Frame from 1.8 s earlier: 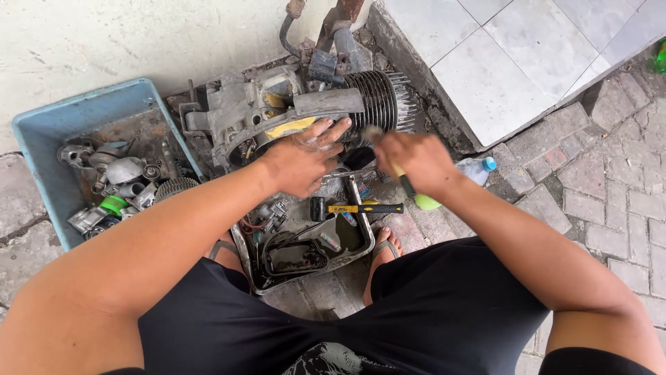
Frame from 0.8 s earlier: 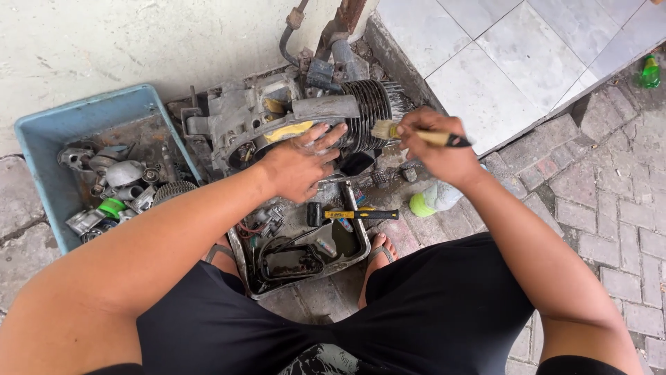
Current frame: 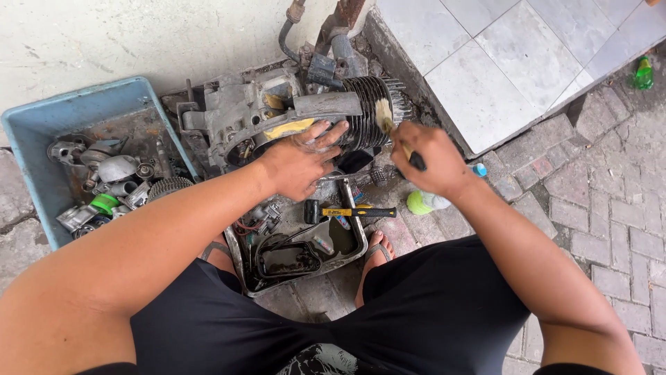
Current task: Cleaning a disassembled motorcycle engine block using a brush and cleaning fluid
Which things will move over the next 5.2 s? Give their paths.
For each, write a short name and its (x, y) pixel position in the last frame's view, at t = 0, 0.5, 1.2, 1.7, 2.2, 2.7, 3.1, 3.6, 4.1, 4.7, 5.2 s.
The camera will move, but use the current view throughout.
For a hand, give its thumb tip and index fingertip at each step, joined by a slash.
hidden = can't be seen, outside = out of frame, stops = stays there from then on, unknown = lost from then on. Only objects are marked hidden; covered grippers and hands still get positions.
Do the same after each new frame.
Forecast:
paintbrush with yellow wooden handle and black tip: (401, 139) (385, 167) (369, 175) (363, 180) (352, 175) (362, 169) (363, 172) (364, 170) (377, 169) (379, 159) (379, 159)
right hand: (392, 146)/(392, 147) (379, 180)/(379, 172) (371, 183)/(371, 176) (355, 190)/(361, 181) (349, 185)/(348, 174) (356, 177)/(363, 174) (354, 186)/(361, 177) (358, 173)/(362, 173) (368, 170)/(370, 168) (368, 161)/(373, 161) (374, 161)/(382, 164)

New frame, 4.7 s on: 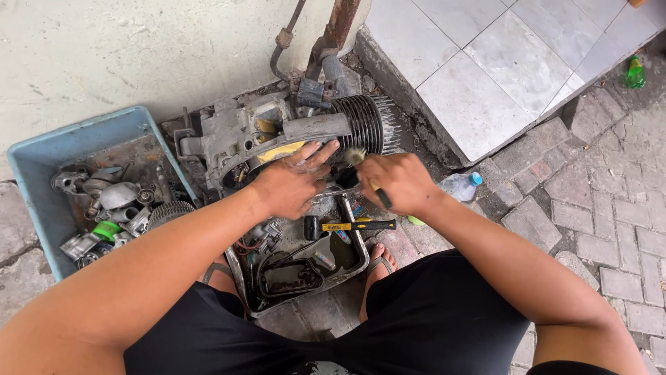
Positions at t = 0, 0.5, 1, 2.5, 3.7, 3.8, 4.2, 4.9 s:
paintbrush with yellow wooden handle and black tip: (370, 178) (370, 178) (370, 185) (405, 157) (382, 113) (385, 106) (379, 118) (382, 145)
right hand: (360, 181)/(365, 180) (365, 181)/(374, 183) (364, 188)/(368, 185) (395, 157)/(395, 164) (371, 113)/(374, 124) (374, 103)/(373, 112) (370, 112)/(368, 121) (369, 147)/(375, 159)

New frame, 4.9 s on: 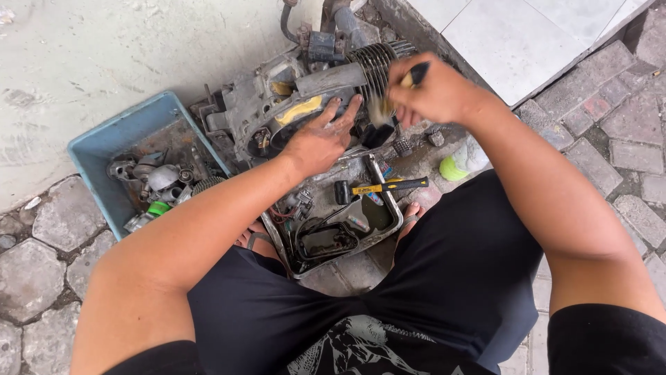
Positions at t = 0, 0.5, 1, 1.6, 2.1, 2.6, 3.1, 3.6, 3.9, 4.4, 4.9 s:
paintbrush with yellow wooden handle and black tip: (400, 89) (411, 83) (395, 103) (398, 153) (423, 109) (434, 121) (412, 125) (457, 57) (470, 61) (455, 70) (460, 71)
right hand: (386, 93)/(393, 105) (401, 91)/(396, 96) (385, 109)/(386, 111) (394, 154)/(397, 151) (413, 114)/(424, 116) (422, 126)/(429, 126) (403, 130)/(408, 124) (447, 51)/(456, 55) (468, 54)/(466, 62) (453, 65)/(453, 73) (454, 65)/(453, 74)

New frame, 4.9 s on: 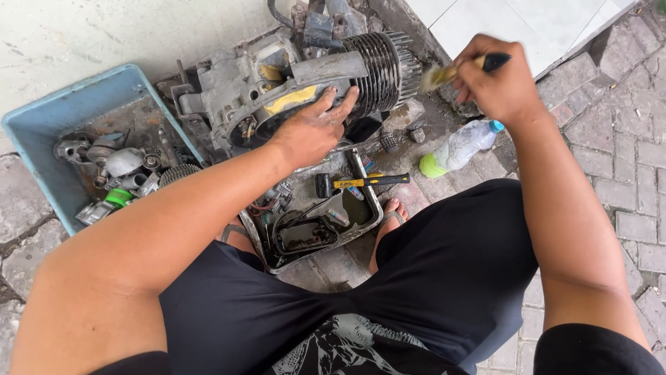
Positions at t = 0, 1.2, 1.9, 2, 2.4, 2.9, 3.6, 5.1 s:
paintbrush with yellow wooden handle and black tip: (464, 69) (424, 131) (387, 150) (377, 149) (368, 144) (419, 60) (407, 42) (432, 64)
left hand: (329, 139)/(327, 127) (335, 136)/(332, 122) (338, 135)/(337, 121) (337, 135)/(336, 122) (335, 137)/(334, 123) (327, 138)/(323, 131) (330, 136)/(330, 127) (313, 201)/(315, 189)
right hand: (458, 63)/(456, 72) (424, 141)/(425, 135) (385, 161)/(392, 158) (378, 159)/(383, 156) (372, 151)/(363, 145) (408, 79)/(399, 77) (400, 30)/(398, 52) (423, 79)/(414, 77)

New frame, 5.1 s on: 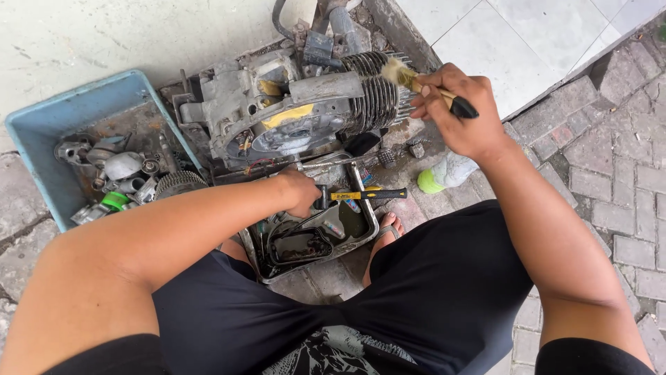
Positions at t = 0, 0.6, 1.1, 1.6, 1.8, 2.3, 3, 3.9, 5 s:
paintbrush with yellow wooden handle and black tip: (430, 90) (397, 132) (370, 139) (355, 166) (358, 161) (356, 162) (374, 159) (387, 142) (378, 167)
left hand: (310, 213)/(313, 201) (318, 210)/(315, 199) (313, 209)/(311, 197) (311, 204)/(310, 189) (309, 206)/(307, 190) (309, 201)/(305, 188) (306, 196)/(305, 186) (303, 192)/(304, 185) (304, 190)/(304, 183)
right hand: (421, 103)/(412, 100) (390, 145)/(397, 143) (366, 147)/(369, 138) (351, 171)/(355, 160) (354, 172)/(356, 162) (358, 173)/(356, 164) (374, 169)/(374, 163) (376, 160)/(382, 150) (379, 177)/(381, 169)

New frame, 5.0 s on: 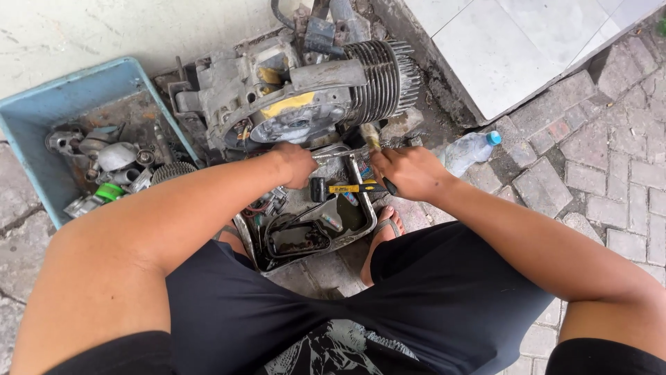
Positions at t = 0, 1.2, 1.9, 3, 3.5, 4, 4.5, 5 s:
paintbrush with yellow wooden handle and black tip: (380, 158) (423, 119) (404, 114) (375, 149) (374, 142) (388, 131) (384, 131) (392, 112)
right hand: (381, 168)/(383, 160) (413, 121)/(413, 119) (398, 126)/(399, 119) (367, 161)/(368, 149) (371, 153)/(371, 145) (376, 137)/(382, 132) (376, 137)/(375, 130) (388, 108)/(374, 104)

